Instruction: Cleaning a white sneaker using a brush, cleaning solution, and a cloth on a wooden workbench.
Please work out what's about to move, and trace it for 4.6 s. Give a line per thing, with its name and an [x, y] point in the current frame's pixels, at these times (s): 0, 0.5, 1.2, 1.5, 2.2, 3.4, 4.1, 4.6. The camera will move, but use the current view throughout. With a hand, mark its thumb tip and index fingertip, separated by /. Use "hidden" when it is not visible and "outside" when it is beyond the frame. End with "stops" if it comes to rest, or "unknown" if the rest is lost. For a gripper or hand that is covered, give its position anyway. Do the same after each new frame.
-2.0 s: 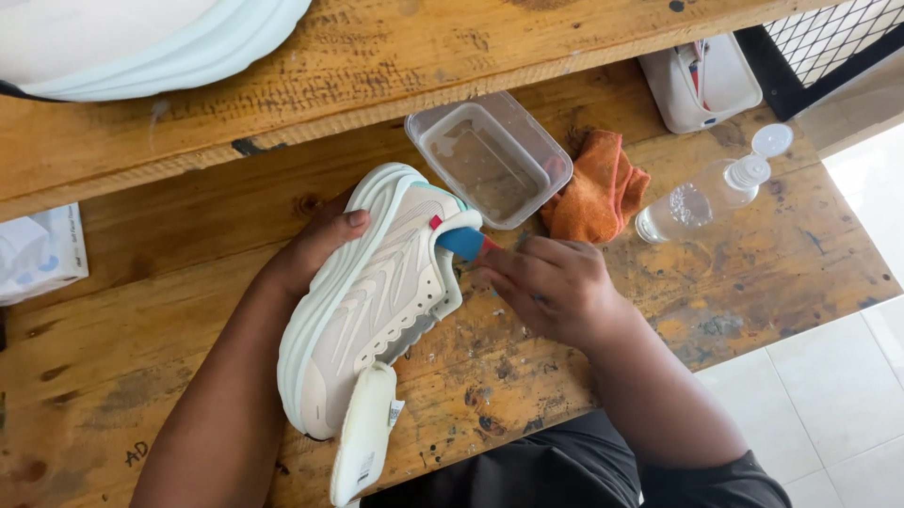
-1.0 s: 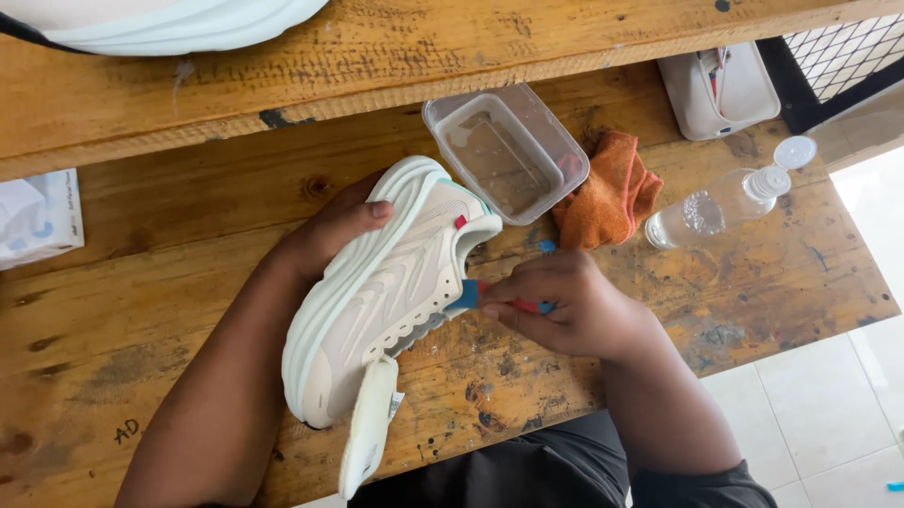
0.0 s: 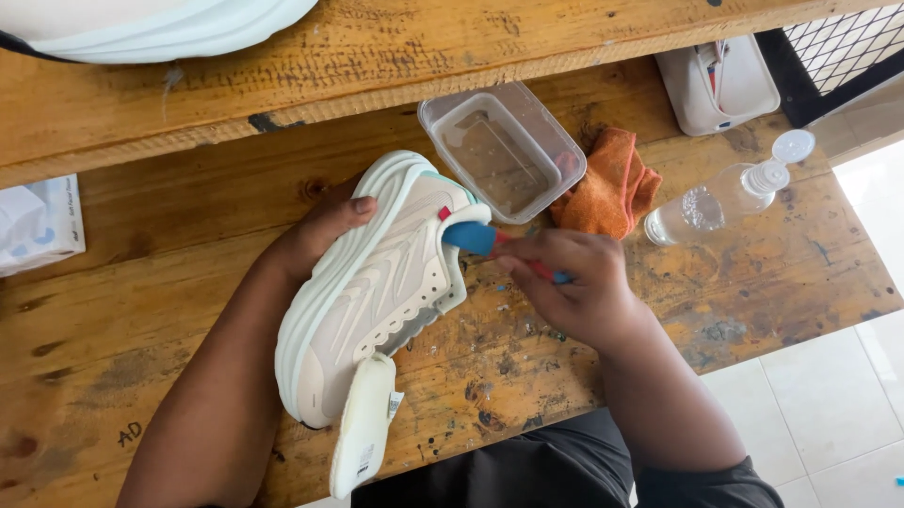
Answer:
white sneaker: [373, 289] [368, 289] [361, 272] [362, 268] [364, 266] [370, 268] [363, 270] [376, 271]
blue and red brush: [508, 248] [494, 266] [536, 249] [473, 263] [443, 291] [434, 309] stops
orange cloth: [606, 186] [606, 186] [606, 186] [606, 186] [606, 186] [581, 247] [426, 209] [456, 222]
left hand: [381, 203]/[410, 176] [381, 205]/[409, 177] [336, 177]/[368, 176] [333, 174]/[363, 176] [333, 173]/[367, 171] [340, 171]/[377, 169] [346, 178]/[386, 173] [363, 179]/[391, 158]
right hand: [499, 272]/[486, 267] [502, 281]/[490, 285] [567, 259]/[564, 241] [496, 278]/[497, 256] [452, 327]/[465, 296] [566, 274]/[592, 256] [427, 268]/[408, 257] [432, 289]/[420, 286]

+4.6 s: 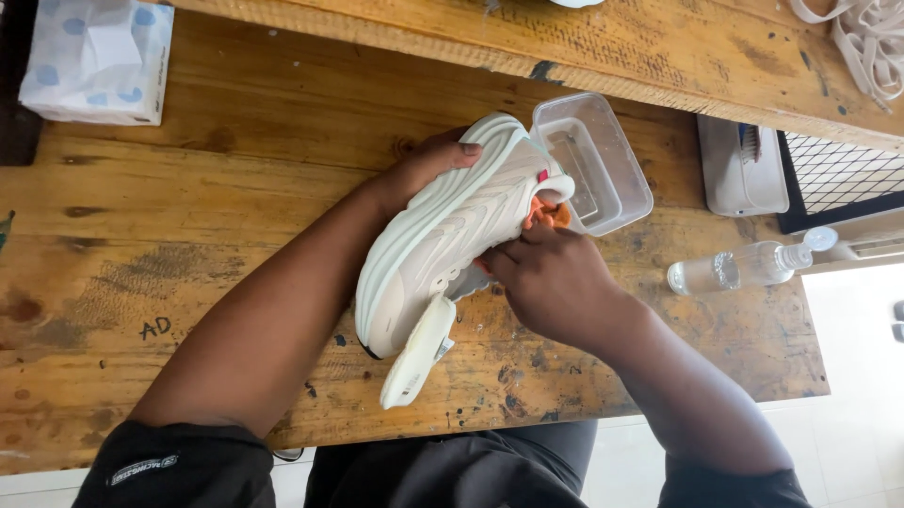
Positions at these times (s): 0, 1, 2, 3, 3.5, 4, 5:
white sneaker: [452, 237] [459, 240] [452, 241] [434, 230] [421, 220] [389, 203] [393, 229]
orange cloth: [545, 214] [563, 216] [571, 223] [519, 273] [688, 267] [666, 254] [665, 266]
left hand: [483, 149]/[498, 140] [494, 165]/[509, 168] [487, 167]/[499, 168] [445, 140]/[465, 149] [426, 126]/[445, 135] [412, 118]/[427, 126] [440, 157]/[462, 166]
right hand: [513, 266]/[499, 261] [521, 249]/[523, 261] [527, 264]/[519, 271] [528, 324]/[483, 318] [695, 301]/[691, 282] [624, 284]/[632, 256] [630, 280]/[652, 270]

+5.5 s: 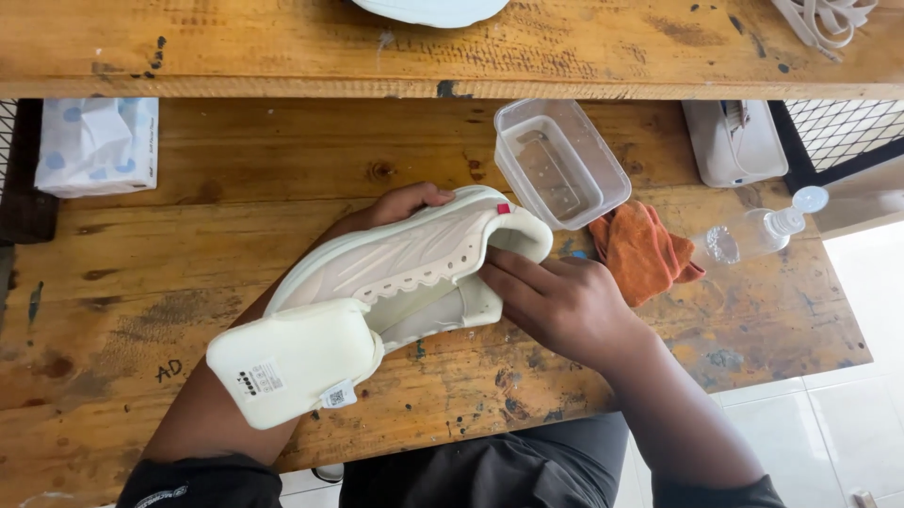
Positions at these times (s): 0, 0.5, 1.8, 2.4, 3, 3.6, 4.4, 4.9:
white sneaker: [395, 282] [400, 285] [388, 317] [345, 262] [342, 224] [344, 230] [332, 227] [336, 225]
blue and red brush: [503, 279] [503, 279] [503, 279] [503, 279] [503, 279] [502, 262] [603, 188] [598, 193]
left hand: [450, 208]/[475, 223] [450, 194]/[468, 208] [451, 223]/[474, 204] [421, 219]/[446, 201] [362, 275]/[384, 254] [358, 296]/[381, 272] [381, 265]/[405, 240] [378, 269]/[403, 244]
right hand: [498, 289]/[482, 266] [497, 284]/[492, 276] [536, 280]/[530, 281] [494, 320]/[479, 311] [526, 342]/[514, 323] [510, 296]/[518, 260] [618, 208]/[616, 192] [604, 200]/[603, 192]

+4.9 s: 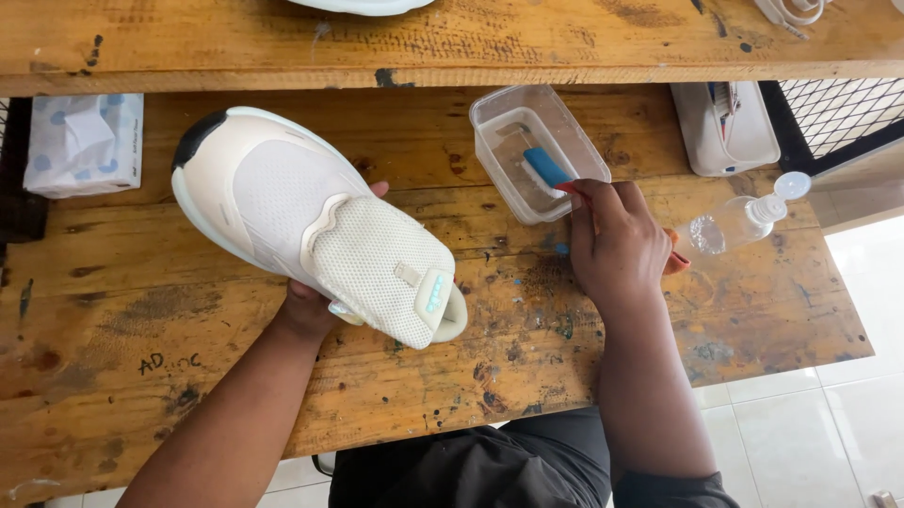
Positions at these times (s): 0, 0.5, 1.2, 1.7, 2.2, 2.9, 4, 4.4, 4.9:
white sneaker: [318, 223] [336, 212] [340, 213] [352, 223] [331, 221] [329, 216] [356, 229] stops
blue and red brush: [568, 186] [556, 195] [472, 302] [483, 310] [610, 178] [590, 186] [480, 327] [483, 326] [484, 321]
left hand: [360, 266]/[387, 241] [340, 273]/[368, 243] [326, 279]/[352, 248] [330, 286]/[356, 252] [340, 275]/[365, 241] [329, 286]/[356, 249] [324, 300]/[347, 257] [321, 304]/[345, 259] [315, 306]/[338, 257]
right hand: [578, 193]/[578, 185] [566, 198]/[565, 192] [486, 318]/[492, 297] [499, 330]/[500, 300] [648, 190]/[654, 189] [629, 180]/[636, 179] [478, 336]/[476, 316] [508, 355]/[506, 330] [504, 347]/[502, 321]

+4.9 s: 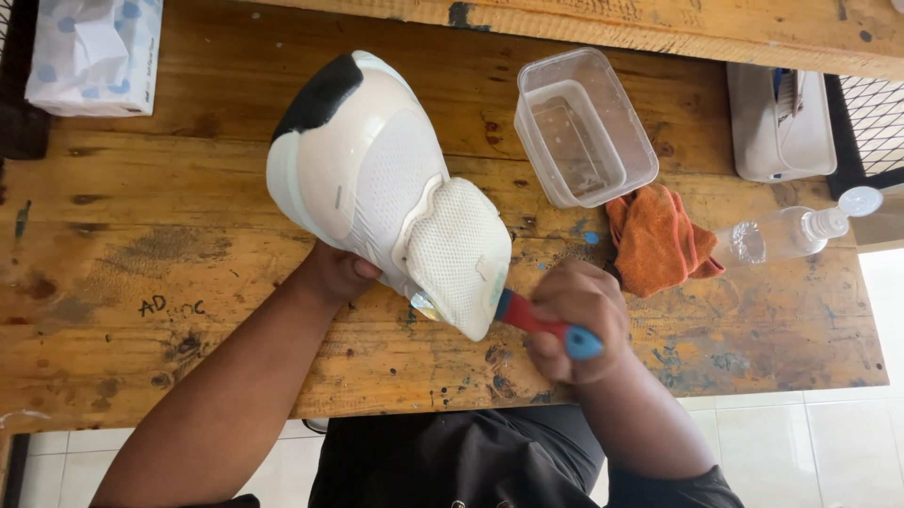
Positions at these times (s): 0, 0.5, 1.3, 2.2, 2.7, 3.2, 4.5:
white sneaker: [384, 190] [382, 188] [372, 175] [383, 183] [378, 184] [384, 190] [379, 179]
blue and red brush: [520, 312] [511, 304] [509, 301] [503, 297] [513, 298] [531, 303] [504, 287]
left hand: [329, 270]/[358, 222] [346, 256]/[384, 188] [367, 267]/[398, 184] [380, 270]/[400, 186] [374, 263]/[402, 180] [374, 266]/[401, 179] [358, 261]/[389, 182]
right hand: [537, 341]/[537, 313] [498, 315]/[502, 288] [506, 318]/[509, 295] [497, 312]/[500, 287] [511, 305]/[513, 287] [546, 314]/[540, 292] [502, 298]/[510, 281]

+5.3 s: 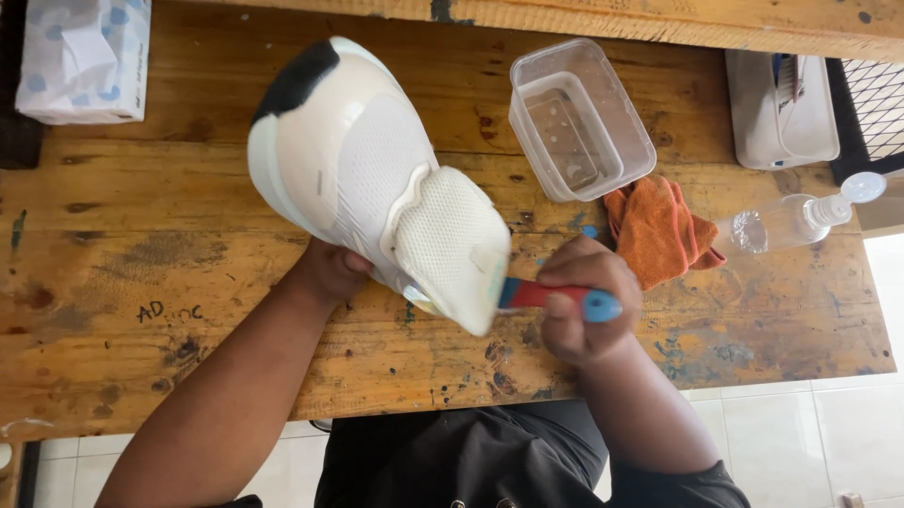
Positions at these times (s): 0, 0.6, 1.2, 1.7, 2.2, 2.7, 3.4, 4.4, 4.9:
white sneaker: [373, 183] [370, 179] [358, 190] [325, 163] [309, 150] [330, 149] [352, 165] [384, 216] [418, 221]
blue and red brush: [523, 294] [513, 289] [685, 217] [607, 179] [590, 184] stops
orange cloth: [661, 230] [661, 230] [661, 230] [661, 230] [661, 230] [643, 239] [505, 252] [515, 228] [512, 258]
left hand: [308, 275]/[332, 216] [307, 274]/[331, 213] [302, 265]/[325, 203] [324, 241]/[354, 158] [301, 235]/[339, 135] [305, 214]/[332, 151] [313, 222]/[346, 162] [334, 236]/[416, 174] [374, 196]/[422, 187]
right hand: [517, 298]/[520, 279] [509, 293]/[514, 272] [759, 236]/[726, 217] [608, 181]/[627, 166] [584, 212]/[621, 186] [603, 262]/[651, 223] [468, 293]/[451, 246] [478, 283]/[458, 237] [540, 295]/[524, 269]

